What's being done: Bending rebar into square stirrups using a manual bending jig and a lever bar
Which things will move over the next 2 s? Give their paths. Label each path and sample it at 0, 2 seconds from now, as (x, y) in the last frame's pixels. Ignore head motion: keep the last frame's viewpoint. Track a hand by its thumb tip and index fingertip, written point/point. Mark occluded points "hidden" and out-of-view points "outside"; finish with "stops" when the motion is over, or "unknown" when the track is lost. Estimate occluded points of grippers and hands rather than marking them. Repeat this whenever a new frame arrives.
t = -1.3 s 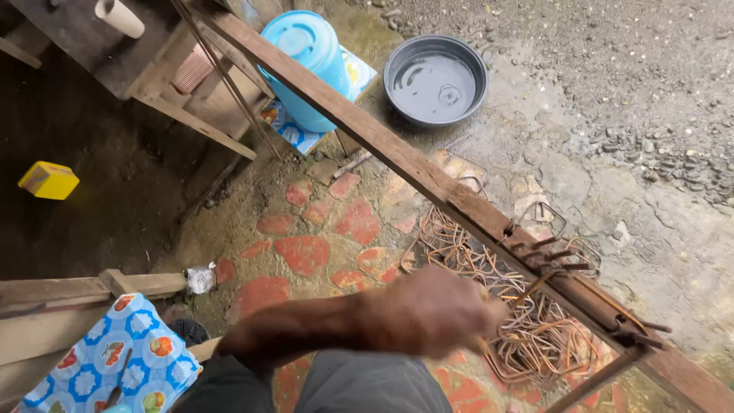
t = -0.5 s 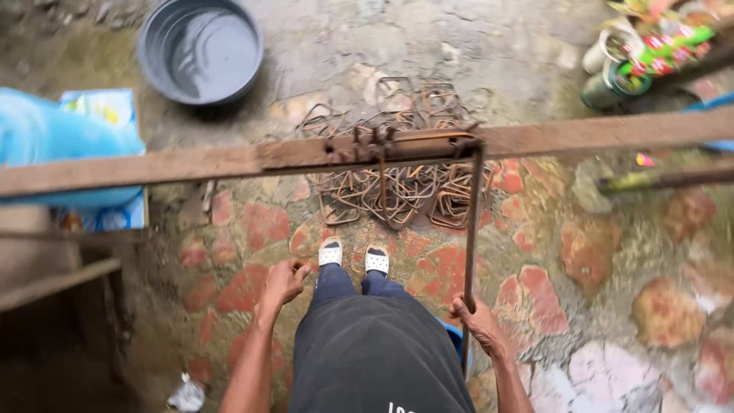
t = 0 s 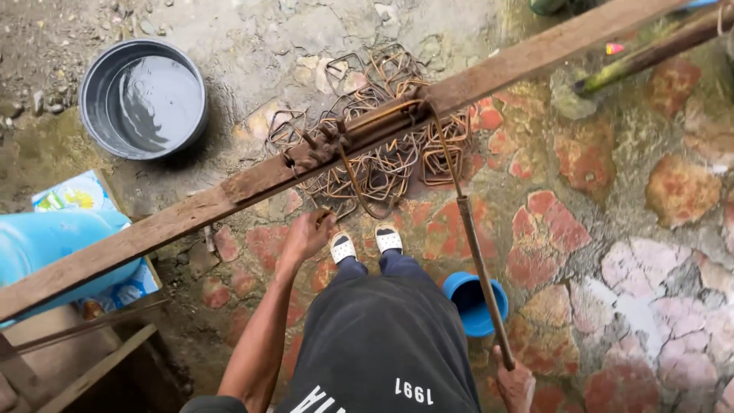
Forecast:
long rusty steel lever pipe: (486, 287) (585, 26)
left hand: (331, 216)/(329, 229) (351, 192)/(363, 209)
right hand: (494, 347)/(501, 363) (698, 1)/outside

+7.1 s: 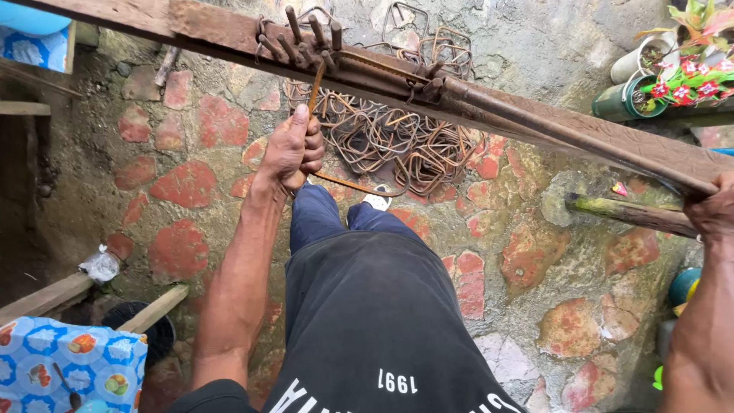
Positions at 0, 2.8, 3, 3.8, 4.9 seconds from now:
long rusty steel lever pipe: (591, 140) hidden (556, 194) (425, 265) (366, 279)
rusty rebar stirrup: (367, 126) (366, 119) (378, 108) (387, 123) (379, 131)
left hand: (304, 103)/(309, 131) (296, 96)/(307, 123) (306, 89)/(305, 119) (328, 93)/(333, 123) (315, 100)/(318, 132)

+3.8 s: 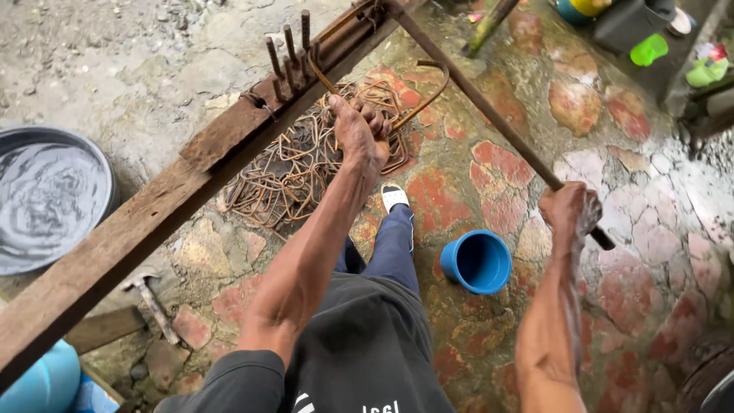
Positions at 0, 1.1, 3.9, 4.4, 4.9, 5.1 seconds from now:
long rusty steel lever pipe: (502, 126) (496, 176) hidden hidden (463, 128) (464, 126)
rusty rebar stirrup: (376, 75) (385, 73) (346, 61) (318, 98) (344, 70) (350, 57)
left hand: (330, 99)/(357, 108) (331, 108)/(357, 127) (355, 103)/(397, 104) (305, 168)/(327, 144) (298, 107)/(326, 126) (304, 93)/(332, 120)
right hand: (557, 191)/(555, 201) (525, 161)/(496, 199) unknown

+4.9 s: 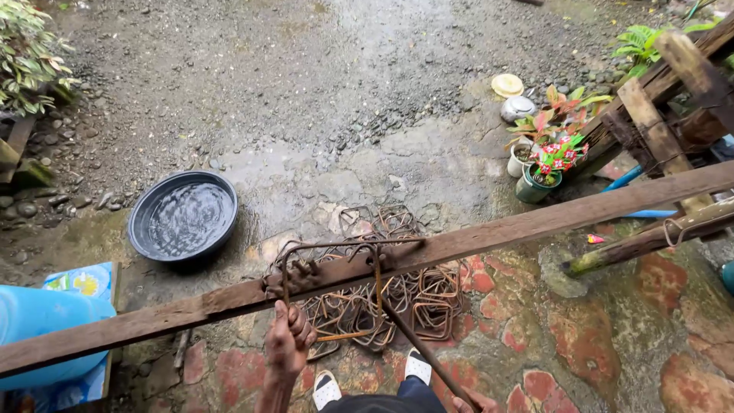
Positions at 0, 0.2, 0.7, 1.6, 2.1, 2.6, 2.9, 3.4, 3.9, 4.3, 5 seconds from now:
long rusty steel lever pipe: (442, 373) (441, 373) (448, 370) (442, 369) (480, 364) (534, 340) (534, 314) (548, 291) (602, 294) (593, 266) (524, 217)
rusty rebar stirrup: (333, 289) (331, 289) (347, 299) (360, 301) (362, 301) (361, 307) (358, 306) (358, 307) (360, 309) (358, 302) (356, 302)
left hand: (279, 302)/(290, 324) (279, 301)/(284, 329) (287, 313)/(297, 336) (299, 317)/(307, 336) (305, 314)/(312, 333) (307, 323)/(321, 343) (305, 323)/(319, 345) (303, 322)/(316, 343) (306, 322)/(319, 341) (305, 317)/(318, 338) (303, 316)/(314, 337)
right hand: (454, 393)/(455, 384) (452, 401)/(452, 389) (450, 394)/(452, 399) (448, 395)/(452, 401) (497, 404)/(495, 402) (549, 379)/(548, 365) (547, 334)/(548, 302) (539, 302)/(519, 269) (610, 307)/(596, 279) (586, 275)/(569, 252) (519, 225)/(518, 219)

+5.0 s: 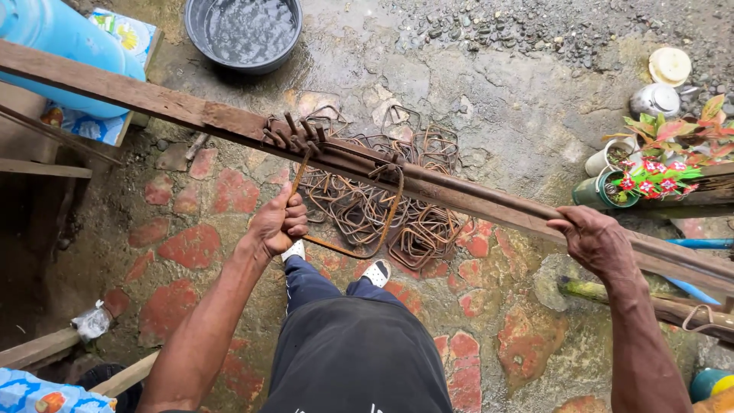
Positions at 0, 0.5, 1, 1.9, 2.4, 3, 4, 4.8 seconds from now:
long rusty steel lever pipe: (562, 218) (562, 234) (551, 217) (514, 260) (436, 335) (337, 342) (364, 338) hidden
left hand: (290, 181)/(289, 204) (292, 180)/(292, 204) (290, 179)/(289, 202) (289, 171)/(290, 194) (299, 175)/(300, 199) (305, 184)/(305, 205) (301, 176)/(303, 201) (310, 180)/(314, 196)
right hand: (550, 223)/(555, 216) (574, 266)/(610, 268) (650, 279)/(652, 278) (579, 355)/(586, 358) outside (281, 399)/outside outside unknown

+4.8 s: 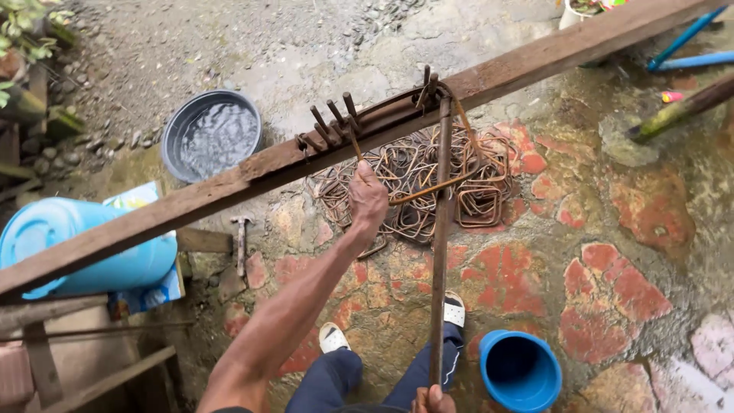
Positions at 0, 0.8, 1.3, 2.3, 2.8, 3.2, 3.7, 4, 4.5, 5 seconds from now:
long rusty steel lever pipe: hidden (398, 268) (380, 312) (588, 272) (617, 200) (655, 152) (579, 158) (567, 153) (591, 159) (595, 160)
rusty rebar stirrup: (413, 147) (418, 156) (410, 156) (409, 146) (410, 151) (414, 153) (413, 164) (416, 141) stops
left hand: (362, 165)/(376, 178) (376, 176)/(385, 186) (374, 176)/(376, 188) (371, 171)/(382, 187) (370, 172)/(381, 185) (363, 168)/(374, 176) (368, 178)/(371, 178) (368, 166)/(384, 171) stops

